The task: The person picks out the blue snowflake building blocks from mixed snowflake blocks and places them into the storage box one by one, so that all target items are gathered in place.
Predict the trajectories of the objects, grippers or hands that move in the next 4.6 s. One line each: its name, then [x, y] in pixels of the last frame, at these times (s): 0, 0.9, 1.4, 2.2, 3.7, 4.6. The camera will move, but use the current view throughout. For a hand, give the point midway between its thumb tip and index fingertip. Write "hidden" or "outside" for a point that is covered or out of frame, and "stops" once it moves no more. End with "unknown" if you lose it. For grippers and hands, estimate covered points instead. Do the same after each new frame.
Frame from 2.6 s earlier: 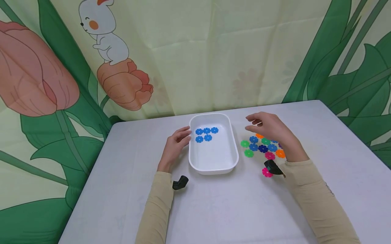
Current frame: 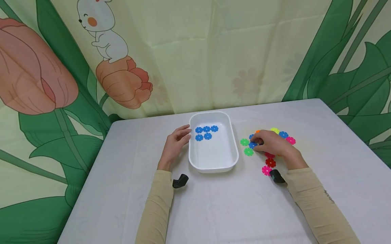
blue snowflake block: [253, 145] [252, 145] [253, 144] [253, 143] [244, 127] [228, 115]
right hand: [255, 146] [254, 147] [253, 147] [253, 145] [245, 129] [228, 118]

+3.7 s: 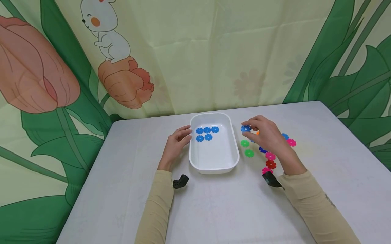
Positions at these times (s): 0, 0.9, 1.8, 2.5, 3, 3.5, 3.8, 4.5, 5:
blue snowflake block: [246, 128] [230, 116] [217, 121] [214, 123] [214, 126] [214, 129] [214, 133] [215, 136] [215, 136]
right hand: [246, 130] [229, 119] [217, 122] [215, 124] [215, 126] [216, 131] [217, 134] stops

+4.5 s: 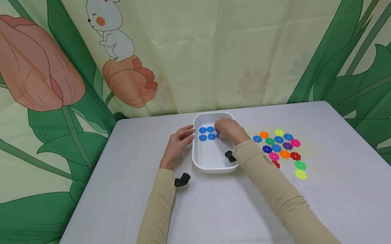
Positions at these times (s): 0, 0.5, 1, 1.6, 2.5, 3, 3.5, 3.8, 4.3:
right hand: [222, 135] [222, 136] [222, 136] [221, 136] [229, 121] [251, 123] [257, 131] [258, 134] [259, 138]

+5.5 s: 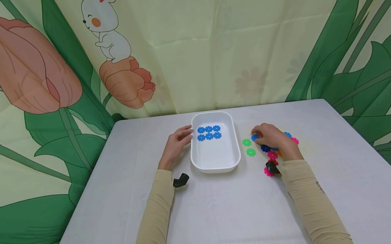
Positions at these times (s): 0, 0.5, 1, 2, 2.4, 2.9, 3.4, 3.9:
blue snowflake block: [255, 138] [255, 137] [256, 137] [251, 127] [241, 123] [228, 119] [214, 121] [207, 126]
right hand: [256, 138] [255, 139] [256, 139] [251, 129] [241, 125] [229, 122] [214, 124] [207, 129]

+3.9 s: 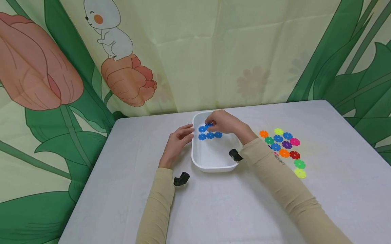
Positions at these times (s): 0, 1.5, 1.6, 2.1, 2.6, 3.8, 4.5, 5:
blue snowflake block: [208, 125] [202, 143] stops
right hand: [208, 128] [204, 144] [204, 145] [204, 145] [204, 144] [234, 120] [274, 134] [280, 139]

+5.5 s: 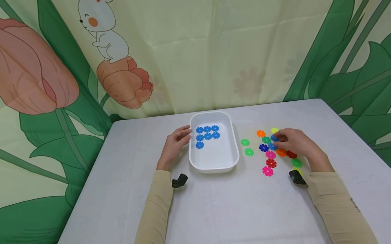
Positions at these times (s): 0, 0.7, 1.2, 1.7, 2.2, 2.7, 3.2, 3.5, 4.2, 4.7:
blue snowflake block: [272, 146] [272, 146] [272, 146] [272, 145] [271, 145] [272, 145] [272, 143] [270, 140] [259, 135] [248, 123]
right hand: [276, 143] [275, 146] [275, 148] [274, 148] [272, 147] [271, 148] [271, 147] [270, 143] [260, 137] [249, 126]

